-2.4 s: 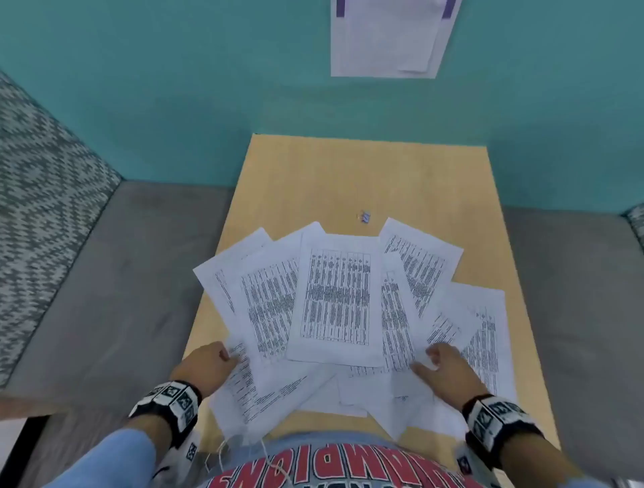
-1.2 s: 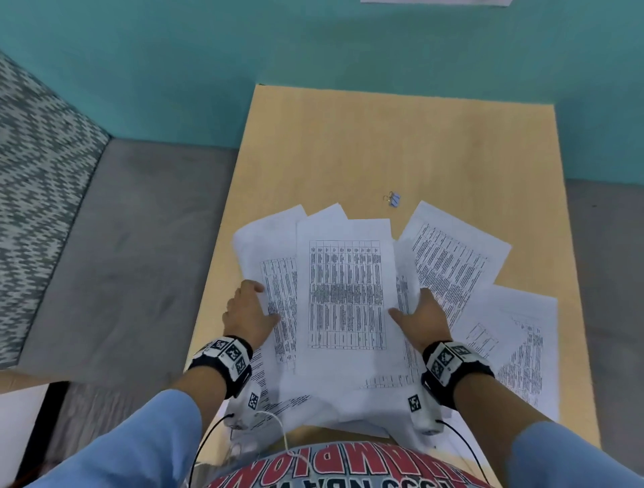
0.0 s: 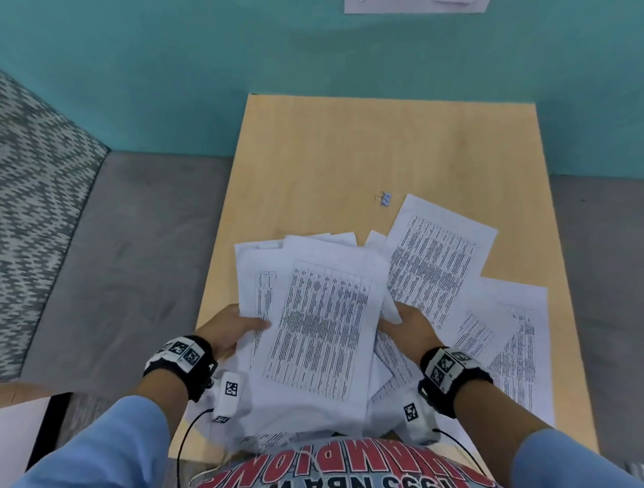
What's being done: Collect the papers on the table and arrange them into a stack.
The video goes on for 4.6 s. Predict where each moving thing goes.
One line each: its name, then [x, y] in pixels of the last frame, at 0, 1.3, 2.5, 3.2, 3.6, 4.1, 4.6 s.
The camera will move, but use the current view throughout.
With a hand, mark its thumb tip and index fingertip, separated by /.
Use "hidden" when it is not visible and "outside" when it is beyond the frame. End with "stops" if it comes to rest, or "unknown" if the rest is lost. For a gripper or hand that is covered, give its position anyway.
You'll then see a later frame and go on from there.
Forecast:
stack of printed papers: [317, 327] [315, 287] [354, 290] [370, 307] [340, 330] [390, 294] [368, 284]
left hand: [274, 324]/[272, 318] [276, 327]/[277, 289] [301, 295]/[261, 323] [303, 289]/[311, 286] [318, 298]/[327, 286] [293, 304]/[292, 282] [284, 289]/[278, 278]
right hand: [376, 320]/[375, 318] [394, 336]/[395, 313] [410, 306]/[416, 310] [446, 308]/[469, 272] [421, 310]/[413, 318] [472, 316]/[476, 294] [460, 305]/[458, 299]

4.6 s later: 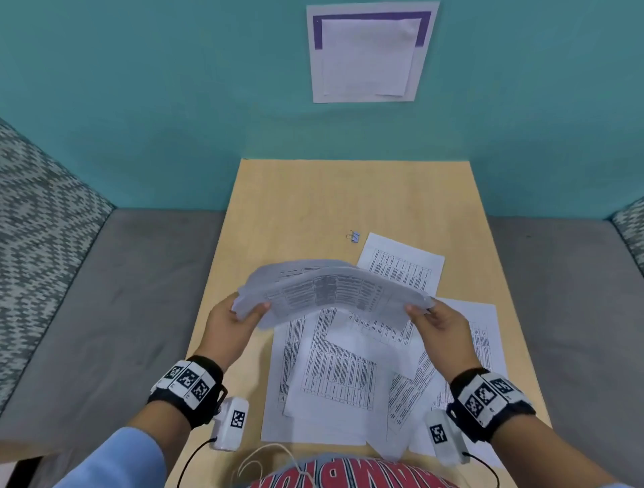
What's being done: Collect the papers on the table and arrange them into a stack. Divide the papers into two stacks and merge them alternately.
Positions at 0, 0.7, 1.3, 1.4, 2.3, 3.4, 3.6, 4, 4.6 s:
stack of printed papers: [332, 292] [334, 306] [333, 306] [341, 306] [349, 281] [255, 305] [246, 306] [247, 307] [238, 343]
printed paper sheet: [394, 277] [394, 277] [394, 277] [394, 277] hidden [391, 293] [390, 291] [384, 323] [345, 355]
left hand: [266, 303]/[261, 294] [268, 312]/[267, 304] [280, 305]/[258, 267] [312, 312]/[296, 258] [332, 301]/[328, 276] [236, 300]/[235, 300] [226, 305]/[224, 307] [229, 304]/[228, 304] [218, 336]/[216, 333]
right hand: [408, 308]/[403, 301] [402, 313]/[402, 306] [400, 314]/[403, 312] [401, 313]/[402, 313] [386, 293]/[386, 280] [390, 309]/[439, 314] [390, 315]/[431, 317] [392, 347]/[408, 349] [354, 358]/[383, 344]

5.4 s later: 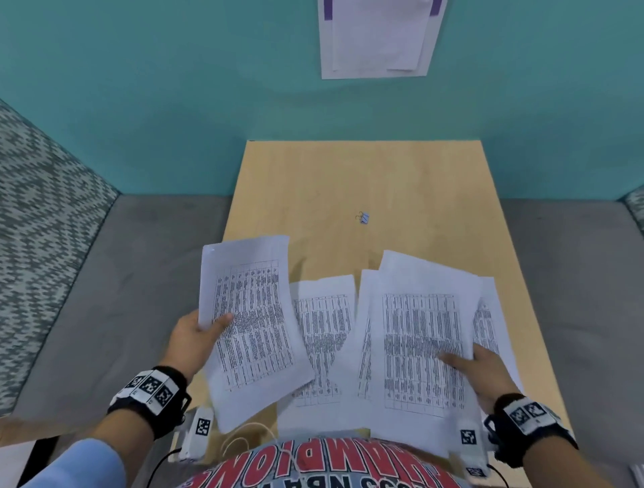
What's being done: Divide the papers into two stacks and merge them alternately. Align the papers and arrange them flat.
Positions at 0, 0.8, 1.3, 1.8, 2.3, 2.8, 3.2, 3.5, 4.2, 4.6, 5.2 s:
stack of printed papers: [252, 327] [376, 292] [382, 307] [345, 290] [287, 295] [249, 308] [228, 325] [222, 346] [255, 332] [370, 324] [386, 318]
printed paper sheet: [421, 352] [388, 294] hidden hidden hidden hidden hidden hidden hidden hidden hidden
printed paper sheet: [488, 327] [488, 327] [488, 327] [488, 327] [438, 291] [408, 260] [317, 291] hidden hidden hidden hidden
printed paper sheet: [534, 356] [534, 356] [534, 356] [485, 374] [458, 372] [432, 341] [344, 362] [309, 354] [393, 338] [405, 340] hidden
left hand: [231, 315]/[228, 317] [333, 300]/[331, 285] [353, 327]/[346, 316] [326, 294]/[322, 284] [270, 300]/[262, 289] [232, 313]/[225, 307] [203, 324]/[198, 323] [199, 345]/[194, 342] [233, 326]/[231, 315] [331, 314]/[326, 288] [353, 323]/[361, 318]
right hand: [436, 355]/[444, 346] [415, 305]/[413, 287] [400, 343]/[405, 316] [512, 380]/[568, 415] [463, 360]/[502, 346] [448, 314]/[449, 306] [364, 333]/[368, 327] [333, 356]/[357, 333] [416, 339]/[420, 319] [425, 322]/[418, 300] [414, 314]/[414, 313]

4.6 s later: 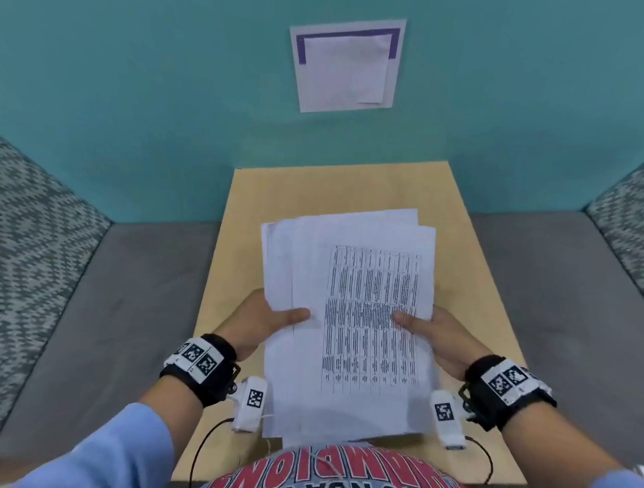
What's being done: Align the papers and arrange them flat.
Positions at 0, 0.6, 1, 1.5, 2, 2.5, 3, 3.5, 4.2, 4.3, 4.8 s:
stack of printed papers: [347, 322] [362, 317] [359, 312] [365, 316] [357, 316] [372, 268] [361, 291] [363, 284] [349, 295] [346, 288] [357, 289]
left hand: [309, 311]/[306, 291] [332, 324]/[339, 318] [328, 320]/[328, 312] [331, 311]/[313, 262] [333, 285]/[326, 294] [306, 283]/[305, 275] [300, 292]/[303, 290] [308, 292]/[307, 287] [320, 282]/[341, 270] [323, 272]/[344, 260] [317, 269]/[313, 268]
right hand: [395, 316]/[391, 300] [388, 312]/[388, 311] [390, 316]/[392, 307] [411, 331]/[395, 314] [406, 308]/[417, 312] [435, 286]/[435, 279] [423, 304]/[417, 299] [416, 298]/[419, 296] [359, 294]/[356, 248] [359, 293]/[357, 250] [395, 280]/[389, 277]

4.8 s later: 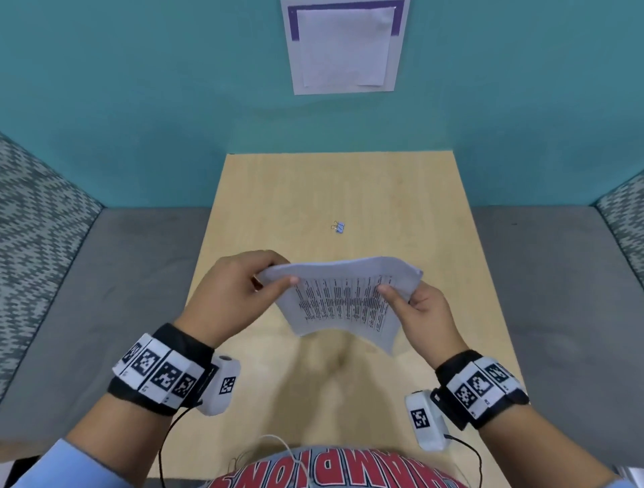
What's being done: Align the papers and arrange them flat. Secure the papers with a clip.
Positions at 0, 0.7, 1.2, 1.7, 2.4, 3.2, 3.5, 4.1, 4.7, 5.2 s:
stack of printed papers: [340, 299] [349, 282] [337, 283] [287, 288] [288, 294] [319, 324] [321, 338] [323, 351] [312, 341] [322, 347]
small blue binder clip: [339, 227] [339, 227] [339, 227] [339, 227] [354, 236] [391, 291] [388, 303] [388, 291] [378, 307] [357, 309]
left hand: [296, 278]/[292, 277] [324, 274]/[325, 270] [313, 278]/[314, 278] [263, 264]/[264, 270] [265, 269]/[266, 274] [304, 296]/[285, 314] [307, 310]/[277, 323] [310, 324]/[268, 334] [280, 315]/[302, 315] [299, 325]/[292, 327]
right hand: [383, 288]/[377, 285] [378, 280]/[374, 279] [361, 269]/[363, 277] [357, 233]/[351, 226] [347, 238]/[347, 241] [394, 297]/[393, 282] [390, 311]/[390, 294] [392, 305]/[394, 293] [382, 317]/[388, 309] [370, 326]/[373, 329]

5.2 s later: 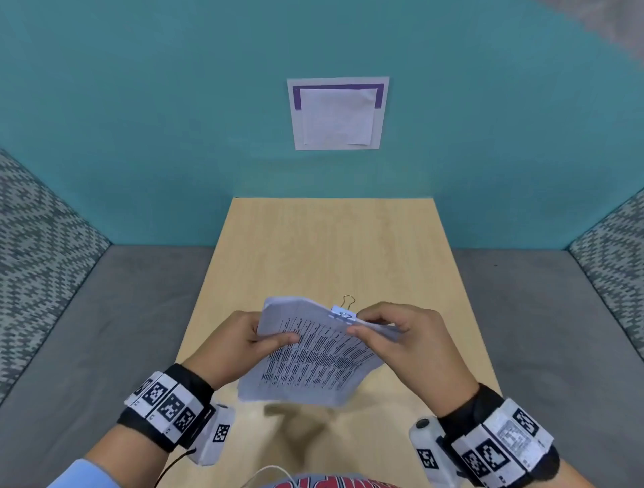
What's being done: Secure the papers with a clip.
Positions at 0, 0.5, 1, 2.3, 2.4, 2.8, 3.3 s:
stack of printed papers: [314, 352] [323, 369] [309, 381] [328, 375] [341, 360] [336, 358] [328, 367]
small blue binder clip: [343, 314] [336, 349] [327, 359] [325, 326] [345, 309] [338, 274] [330, 307]
left hand: [295, 336]/[288, 340] [315, 346]/[321, 326] [329, 337]/[325, 352] [314, 340]/[317, 328] [295, 305]/[302, 294] [298, 351]/[302, 337] [287, 387]/[287, 365]
right hand: [354, 329]/[356, 332] [351, 351]/[348, 355] [340, 365]/[337, 363] [369, 345]/[363, 344] [389, 332]/[377, 330] [381, 328]/[367, 325] [363, 389]/[366, 381]

